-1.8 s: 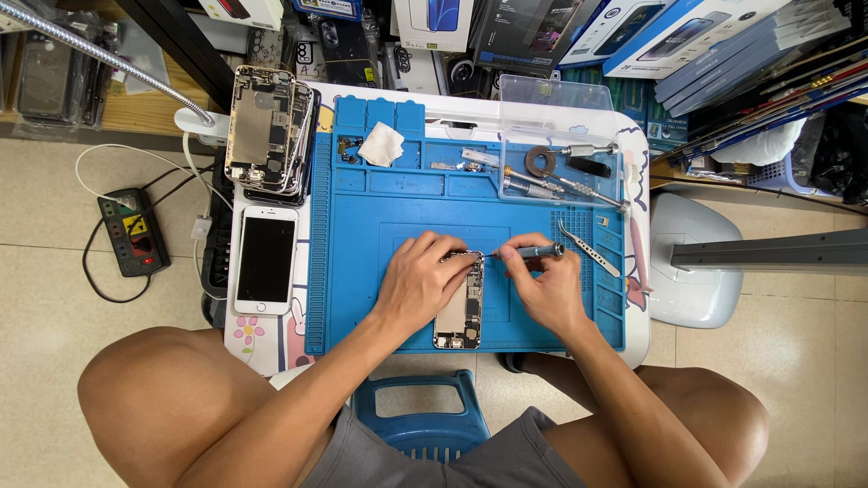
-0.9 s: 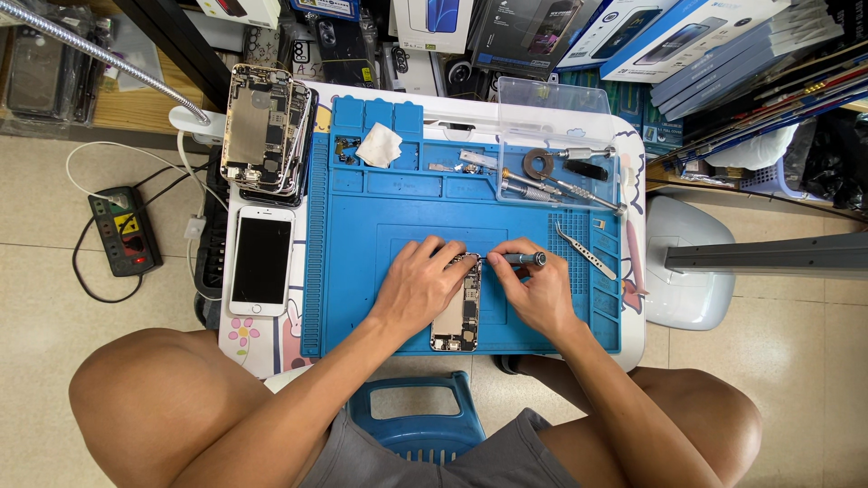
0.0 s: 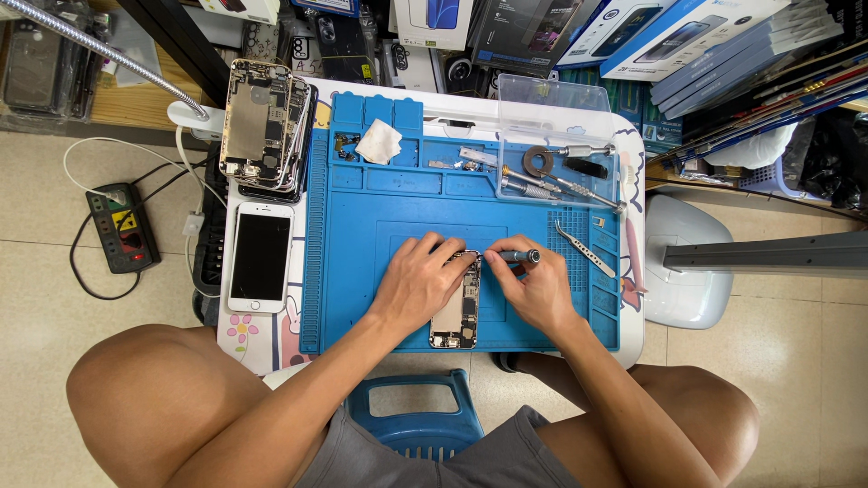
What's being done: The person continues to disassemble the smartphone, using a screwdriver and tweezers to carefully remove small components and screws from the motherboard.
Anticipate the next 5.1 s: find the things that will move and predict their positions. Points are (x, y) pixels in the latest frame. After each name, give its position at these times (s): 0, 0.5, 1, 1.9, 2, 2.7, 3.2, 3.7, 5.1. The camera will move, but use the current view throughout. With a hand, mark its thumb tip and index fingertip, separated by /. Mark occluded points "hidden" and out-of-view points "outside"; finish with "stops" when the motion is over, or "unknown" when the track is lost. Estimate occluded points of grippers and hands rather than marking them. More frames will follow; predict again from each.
blue precision screwdriver: (511, 256) (503, 246) (500, 252) (486, 255) (486, 255) (489, 253) (489, 254) (493, 253) (540, 231)
right hand: (490, 251)/(490, 254) (486, 248)/(497, 211) (499, 239)/(485, 236) (490, 244)/(494, 249) (488, 242)/(494, 247) (490, 250)/(489, 246) (493, 252)/(494, 252) (499, 246)/(495, 243) (530, 227)/(528, 224)

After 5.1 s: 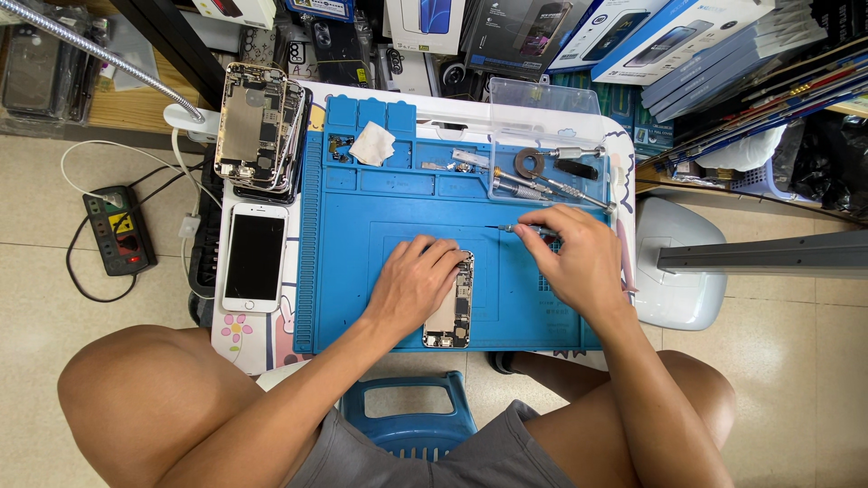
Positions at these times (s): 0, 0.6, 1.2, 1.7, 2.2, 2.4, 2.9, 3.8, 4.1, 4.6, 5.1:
blue precision screwdriver: (532, 230) (534, 232) (509, 251) (491, 259) (491, 260) (490, 261) (485, 259) (479, 242) stops
opened smartphone with exposed motherboard: (448, 300) (448, 296) (428, 290) stops
left hand: (456, 268)/(464, 260) (470, 315)/(464, 271) (450, 312)/(453, 278) (454, 310)/(453, 270) (454, 309)/(454, 271) (454, 310)/(456, 273) (455, 310)/(455, 273) (450, 298)/(454, 272) (449, 303)/(455, 276) (450, 305)/(455, 275) (453, 296)/(459, 273)
right hand: (522, 226)/(520, 224) (521, 224)/(528, 225) (494, 240)/(489, 252) (474, 249)/(474, 262) (474, 251)/(474, 263) (472, 253)/(473, 263) (466, 251)/(467, 263) (462, 239)/(473, 257) stops

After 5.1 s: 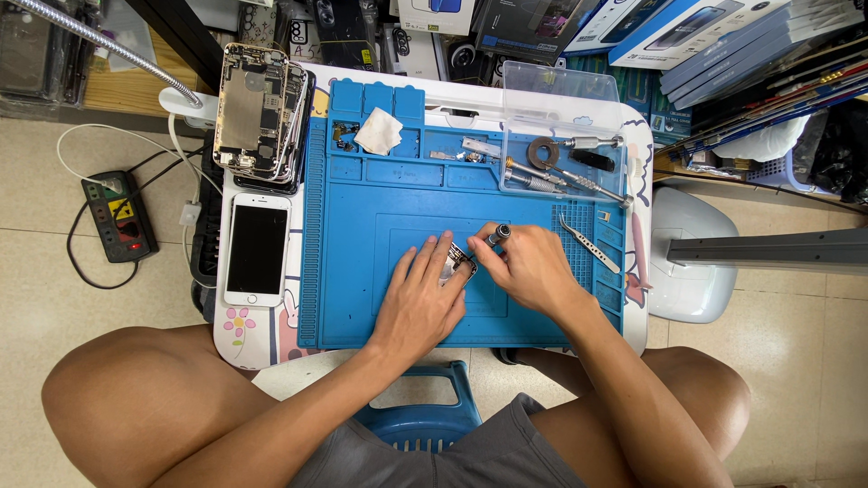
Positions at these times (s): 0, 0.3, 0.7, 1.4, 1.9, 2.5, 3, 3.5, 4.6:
blue precision screwdriver: (492, 240) (494, 240) (495, 240) (520, 217) (516, 220) (508, 236) (512, 245) stops
right hand: (474, 237)/(481, 251) (475, 238)/(481, 254) (476, 238)/(481, 254) (499, 214)/(496, 220) (495, 215)/(491, 220) (493, 229)/(487, 243) (496, 236)/(489, 247) stops

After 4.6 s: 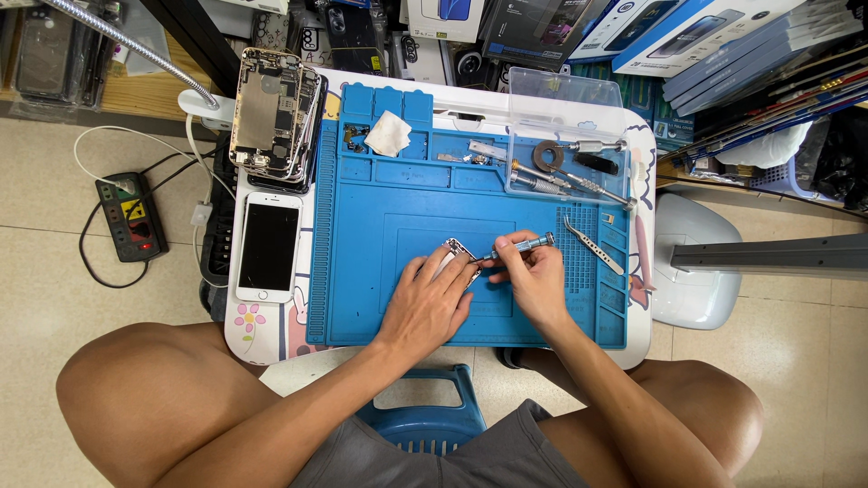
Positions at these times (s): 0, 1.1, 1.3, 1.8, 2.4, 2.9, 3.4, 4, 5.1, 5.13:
blue precision screwdriver: (517, 248) (519, 244) (518, 242) (504, 249) (501, 251) (499, 252) (499, 252) (500, 252) (497, 265) (497, 266)
right hand: (497, 240)/(492, 249) (500, 236)/(494, 247) (500, 233)/(497, 245) (484, 244)/(488, 253) (482, 247)/(487, 257) (481, 248)/(487, 257) (480, 248)/(487, 257) (481, 247)/(485, 256) (478, 257)/(478, 264) (478, 258)/(479, 264)

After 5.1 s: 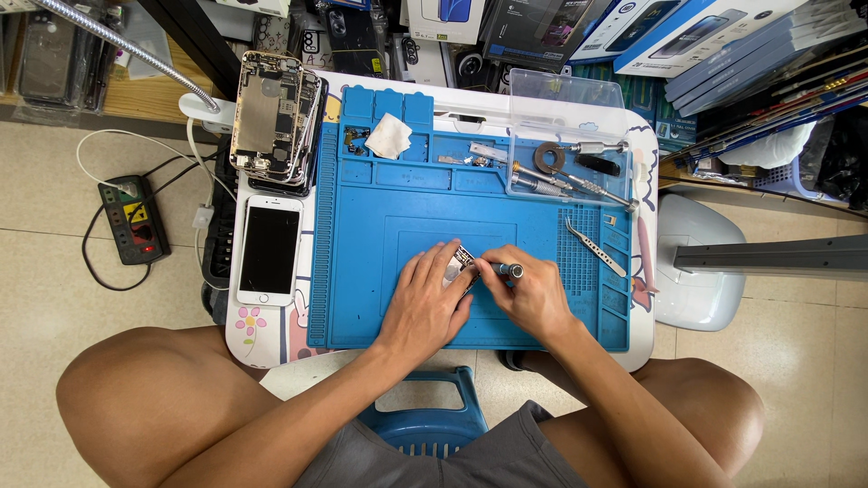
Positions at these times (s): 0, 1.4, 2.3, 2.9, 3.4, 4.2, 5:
blue precision screwdriver: (499, 268) (504, 271) (503, 266) (504, 263) (490, 267) (531, 247) (512, 231)
right hand: (480, 260)/(480, 266) (482, 259)/(482, 267) (479, 256)/(483, 263) (484, 259)/(496, 251) (494, 259)/(482, 261) (508, 241)/(517, 234) (499, 223)/(496, 228)

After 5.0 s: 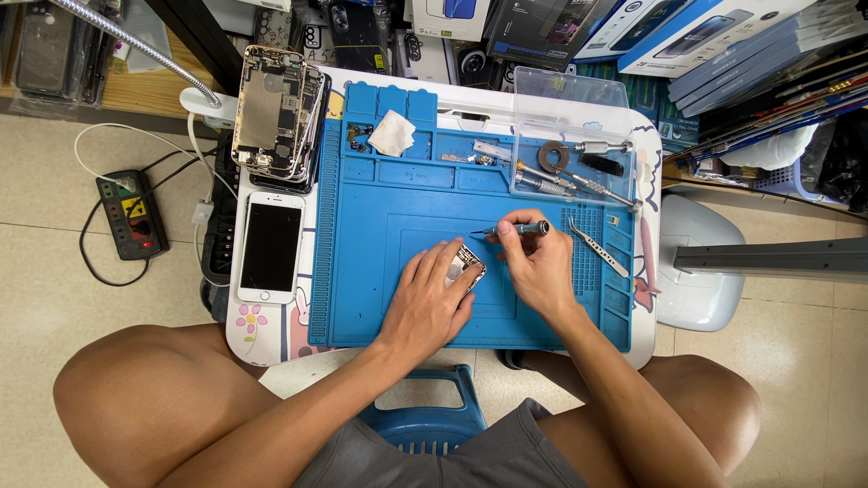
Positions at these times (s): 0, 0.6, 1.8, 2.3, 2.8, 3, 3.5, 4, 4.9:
blue precision screwdriver: (515, 230) (514, 232) (525, 253) (523, 249) (523, 250) (523, 250) (524, 249) (523, 250) (514, 250)
right hand: (503, 222)/(499, 227) (505, 221)/(498, 228) (518, 243)/(509, 252) (516, 240)/(509, 251) (518, 240)/(510, 250) (518, 240)/(509, 251) (517, 240)/(509, 250) (515, 240)/(508, 251) (501, 240)/(505, 250)

